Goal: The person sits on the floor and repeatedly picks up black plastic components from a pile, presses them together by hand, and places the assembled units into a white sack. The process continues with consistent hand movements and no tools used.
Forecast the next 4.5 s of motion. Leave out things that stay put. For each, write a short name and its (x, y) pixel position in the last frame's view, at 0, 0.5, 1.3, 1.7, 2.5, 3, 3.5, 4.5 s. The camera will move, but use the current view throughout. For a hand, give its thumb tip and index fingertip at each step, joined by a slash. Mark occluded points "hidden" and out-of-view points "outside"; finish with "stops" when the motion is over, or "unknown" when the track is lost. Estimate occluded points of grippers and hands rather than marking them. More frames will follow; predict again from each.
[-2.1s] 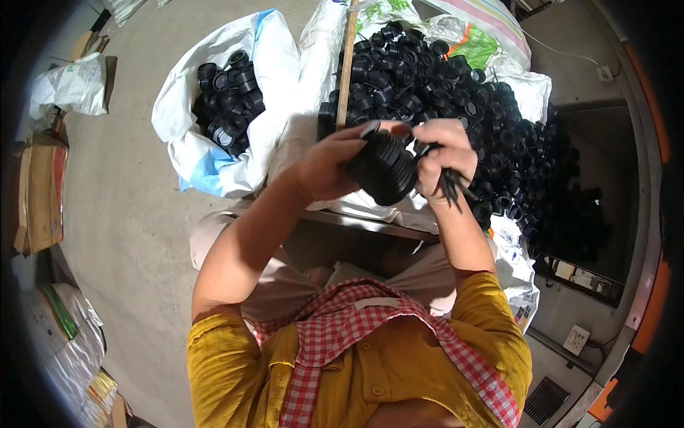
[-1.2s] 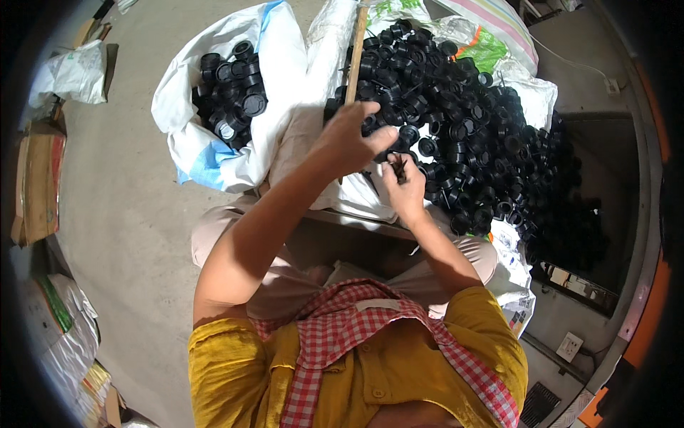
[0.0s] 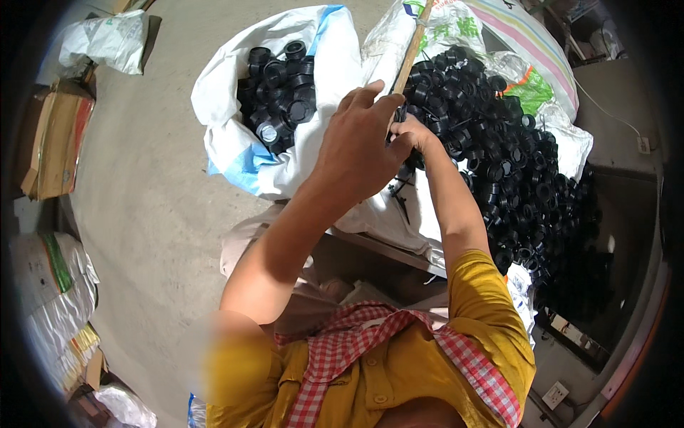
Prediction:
bunch of black plastic sprues: (400, 116) (434, 141) (510, 214) (473, 214) (457, 244) (505, 262) (491, 222) (452, 207)
black threaded plastic cap: hidden hidden (448, 140) (457, 177) (427, 226) (391, 129) hidden hidden
black threaded plastic cap: hidden hidden (457, 191) (439, 228) (463, 270) (476, 294) (441, 206) hidden
left hand: (407, 135)/(398, 96) (403, 138)/(397, 104) (458, 167)/(455, 148) (456, 204)/(464, 188) (430, 232)/(429, 224) (404, 149)/(414, 131) (443, 212)/(451, 188) (450, 191)/(439, 175)
right hand: (388, 129)/(381, 126) (414, 206)/(411, 193) (492, 193)/(498, 177) (445, 220)/(451, 206) (446, 245)/(447, 229) (480, 276)/(470, 266) (471, 197)/(474, 197) (433, 201)/(443, 201)

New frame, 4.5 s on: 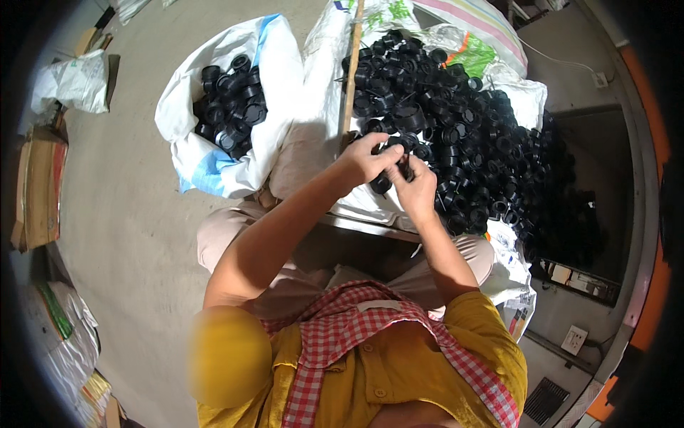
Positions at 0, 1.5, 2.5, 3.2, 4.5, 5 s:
bunch of black plastic sprues: (406, 169) (437, 144) (399, 180) (441, 249) (363, 153) (415, 176)
black threaded plastic cap: (393, 152) (376, 143) (249, 148) stops
black threaded plastic cap: hidden hidden (364, 142) (343, 120) hidden hidden
black threaded plastic cap: hidden hidden (379, 172) (446, 299) hidden hidden
left hand: (396, 150)/(386, 141) (385, 153)/(390, 130) (368, 158)/(356, 124) (349, 120)/(350, 99) (329, 128)/(325, 82) (384, 150)/(372, 115)
right hand: (386, 167)/(397, 166) (410, 129)/(411, 137) (388, 182)/(393, 178) (444, 270)/(434, 257) (364, 164)/(374, 151) (401, 183)/(400, 166)

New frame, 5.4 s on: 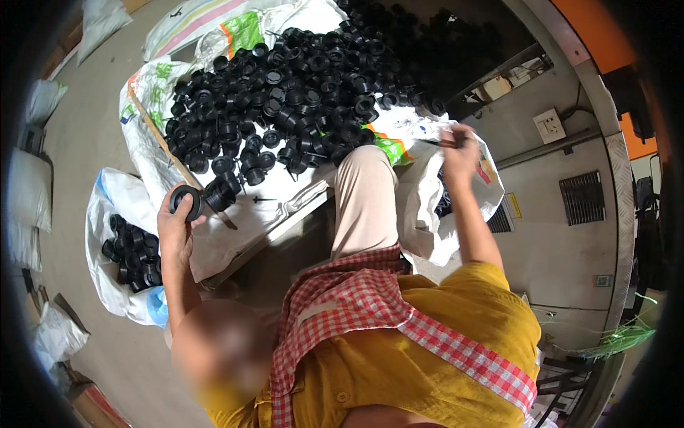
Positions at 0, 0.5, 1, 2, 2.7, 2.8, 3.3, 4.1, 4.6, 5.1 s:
black threaded plastic cap: (185, 202) (241, 199) hidden hidden hidden hidden hidden hidden hidden hidden
black threaded plastic cap: (221, 193) (263, 205) (314, 234) hidden hidden hidden hidden hidden hidden hidden
left hand: (189, 193)/(186, 182) (243, 202)/(239, 185) (251, 225)/(249, 220) (116, 236)/(86, 244) (290, 372)/(293, 374) (305, 372)/(308, 375) (271, 368)/(270, 369) (225, 209)/(216, 190) (234, 236)/(221, 212) (228, 220)/(215, 199)
right hand: (434, 133)/(444, 132) (300, 197)/(284, 159) (298, 232)/(300, 238) (254, 239)/(247, 232) (274, 215)/(265, 212) (269, 211)/(261, 209) (259, 225)/(247, 225) (202, 144)/(192, 133) (174, 148)/(172, 149) (251, 200)/(246, 201)

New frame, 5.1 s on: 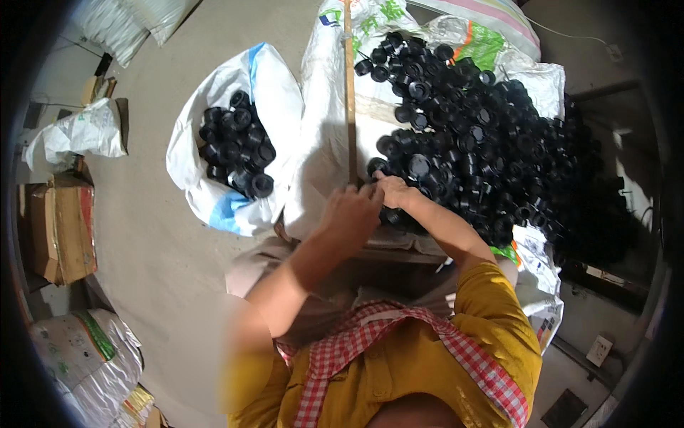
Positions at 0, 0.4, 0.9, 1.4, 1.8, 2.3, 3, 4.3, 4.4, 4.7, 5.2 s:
black threaded plastic cap: hidden hidden (394, 191) (402, 185) (405, 233) (394, 196) (309, 147) hidden hidden hidden hidden
black threaded plastic cap: hidden hidden hidden hidden hidden hidden hidden (436, 291) (441, 300) (426, 236) hidden
black threaded plastic cap: hidden hidden hidden hidden hidden hidden hidden hidden hidden (411, 194) (310, 140)
bunch of black plastic sprues: hidden hidden (457, 224) (454, 235) (449, 249) (449, 261) (459, 171) hidden hidden hidden (448, 152)
left hand: (374, 222)/(378, 192) (375, 201)/(374, 174) (389, 216)/(395, 179) (423, 206)/(417, 180) (406, 236)/(408, 224) (398, 208)/(400, 195) (310, 157)/(301, 128) (411, 250)/(424, 240) (414, 249)/(428, 243) (405, 218)/(414, 207) (314, 165)/(303, 130)
right hand: (384, 195)/(377, 190) (396, 213)/(387, 194) (439, 211)/(437, 202) (455, 222)/(465, 195) (423, 243)/(430, 236) (464, 241)/(445, 254) (448, 164)/(450, 159) (439, 246)/(429, 264) (444, 253)/(432, 276) (474, 210)/(451, 220) (440, 149)/(444, 139)

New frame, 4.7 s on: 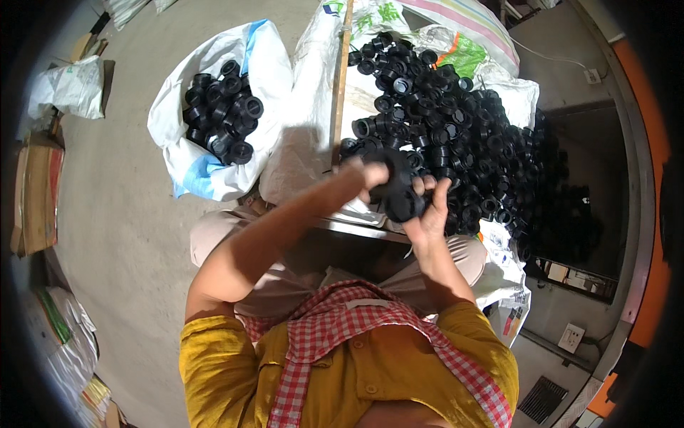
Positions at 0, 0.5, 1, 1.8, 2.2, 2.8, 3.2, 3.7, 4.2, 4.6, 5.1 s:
black threaded plastic cap: (387, 171) (295, 110) (262, 110) stops
black threaded plastic cap: hidden hidden hidden (385, 195) (383, 214) (308, 104) hidden hidden hidden hidden hidden
black threaded plastic cap: hidden hidden hidden hidden hidden hidden hidden (359, 163) (374, 189) (391, 218) (385, 193)
black threaded plastic cap: hidden hidden hidden hidden hidden hidden hidden (396, 155) (390, 229) (405, 275) (405, 207)
bunch of black plastic sprues: hidden (422, 140) (417, 144) hidden hidden (407, 137) (385, 129) (396, 158) (411, 210) hidden hidden
left hand: (385, 183)/(393, 176) (304, 123)/(300, 87) (338, 144)/(336, 105) (390, 194)/(399, 175) (389, 211)/(385, 176) (317, 120)/(320, 94) (319, 134)/(313, 95) (364, 162)/(367, 148) (371, 204)/(395, 194) (382, 213)/(391, 211) (389, 214)/(401, 198)
right hand: (450, 180)/(429, 189) (415, 137)/(420, 128) (412, 147)/(418, 145) (405, 191)/(395, 192) (402, 173)/(403, 161) (394, 132)/(394, 128) (379, 131)/(387, 128) (392, 187)/(396, 169) (389, 212)/(388, 219) (401, 238)/(393, 257) (431, 184)/(413, 192)

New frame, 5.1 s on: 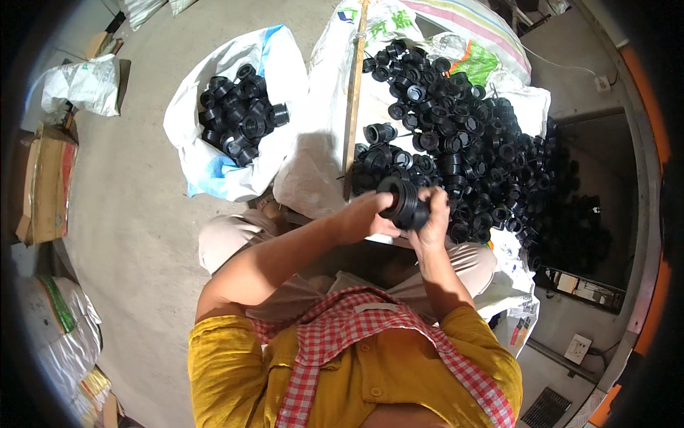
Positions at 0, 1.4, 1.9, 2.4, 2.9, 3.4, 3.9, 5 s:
black threaded plastic cap: hidden (383, 185) (382, 210) (381, 239) (371, 229) (345, 130) hidden hidden
black threaded plastic cap: hidden hidden hidden (403, 202) (404, 247) (401, 238) (388, 195) hidden
bunch of black plastic sprues: hidden (393, 212) (412, 220) (419, 246) (427, 220) (422, 216) (421, 192) (391, 141)
left hand: (400, 220)/(412, 204) (396, 187)/(394, 182) (369, 226)/(378, 207) (398, 221)/(417, 207) (380, 239)/(385, 221) (353, 124)/(356, 123) (391, 202)/(394, 157) (340, 167)/(335, 136)
right hand: (441, 191)/(424, 198) (378, 211)/(384, 203) (393, 223)/(396, 214) (414, 206)/(410, 222) (401, 222)/(410, 228) (429, 202)/(417, 212) (402, 179)/(400, 191) (387, 145)/(395, 143)

